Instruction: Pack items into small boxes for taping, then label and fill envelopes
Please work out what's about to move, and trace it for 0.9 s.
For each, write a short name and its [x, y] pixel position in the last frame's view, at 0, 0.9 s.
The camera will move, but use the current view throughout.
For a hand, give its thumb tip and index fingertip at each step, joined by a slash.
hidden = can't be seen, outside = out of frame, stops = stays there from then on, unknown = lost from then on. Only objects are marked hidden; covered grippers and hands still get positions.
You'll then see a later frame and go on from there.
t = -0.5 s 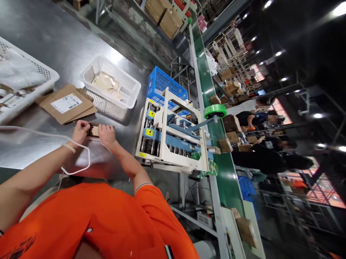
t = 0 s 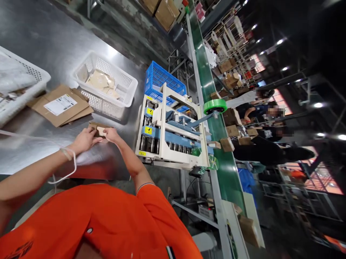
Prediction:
left hand: [98, 134]/[97, 134] [99, 137]/[96, 126]

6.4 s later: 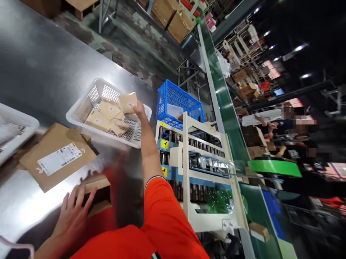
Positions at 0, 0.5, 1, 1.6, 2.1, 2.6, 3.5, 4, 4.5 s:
small brown cardboard box with label: [95, 196] [93, 197] [99, 196] [96, 191] [92, 194] [100, 194] [99, 192] [140, 169] [166, 154]
tan paper packet: hidden [110, 110] [126, 121] [109, 180] [93, 193] [101, 193] hidden hidden hidden
left hand: [80, 207]/[94, 190] [84, 211]/[93, 191] [93, 203]/[97, 187] [85, 186]/[78, 179] [87, 189]/[78, 185] [95, 194]/[88, 190] [102, 203]/[100, 183] unknown

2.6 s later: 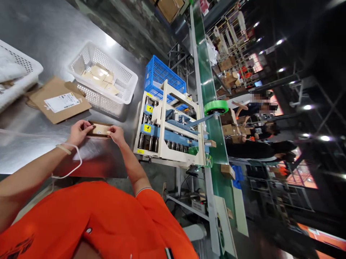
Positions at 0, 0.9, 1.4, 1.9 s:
small brown cardboard box with label: [99, 131] [98, 132] [130, 122] [152, 115]
left hand: [96, 127]/[90, 127] [101, 134]/[99, 125] unknown
right hand: [104, 133]/[103, 133] [98, 139]/[102, 126] [119, 139]/[128, 134] [119, 142]/[124, 137]

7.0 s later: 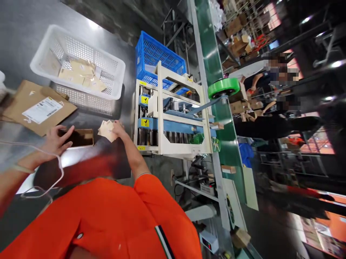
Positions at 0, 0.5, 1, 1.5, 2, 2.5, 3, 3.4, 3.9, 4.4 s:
small brown cardboard box with label: [80, 138] [78, 139] [79, 140] [74, 142] [75, 139] [82, 140] [80, 140] [80, 141] [99, 126] [144, 108]
bunch of tan paper packets: hidden [106, 135] [99, 126] [74, 142] hidden hidden hidden hidden hidden hidden
left hand: [72, 141]/[73, 129] [66, 137]/[63, 130] [60, 135]/[63, 129] [60, 135]/[65, 130] [61, 132]/[66, 128] [70, 135]/[72, 133] [76, 137]/[72, 135] [77, 140]/[72, 126] [101, 131]/[89, 117] [147, 115]/[142, 101]

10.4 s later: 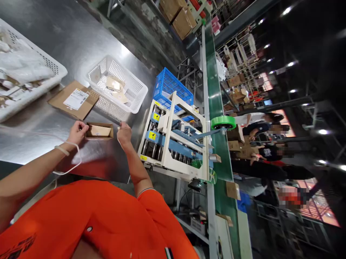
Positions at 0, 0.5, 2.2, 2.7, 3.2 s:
small brown cardboard box with label: [99, 132] [101, 131] [155, 123] hidden hidden
small brown cardboard box with label: [75, 100] [75, 100] hidden [84, 97] [94, 118]
left hand: [88, 126]/[84, 127] [98, 130]/[94, 129] [155, 129]/[156, 118] [88, 99]/[80, 91] [78, 118]/[73, 110]
right hand: [116, 130]/[115, 128] [105, 129]/[104, 130] [122, 143]/[129, 139] [115, 130]/[114, 127] [108, 126]/[105, 121]

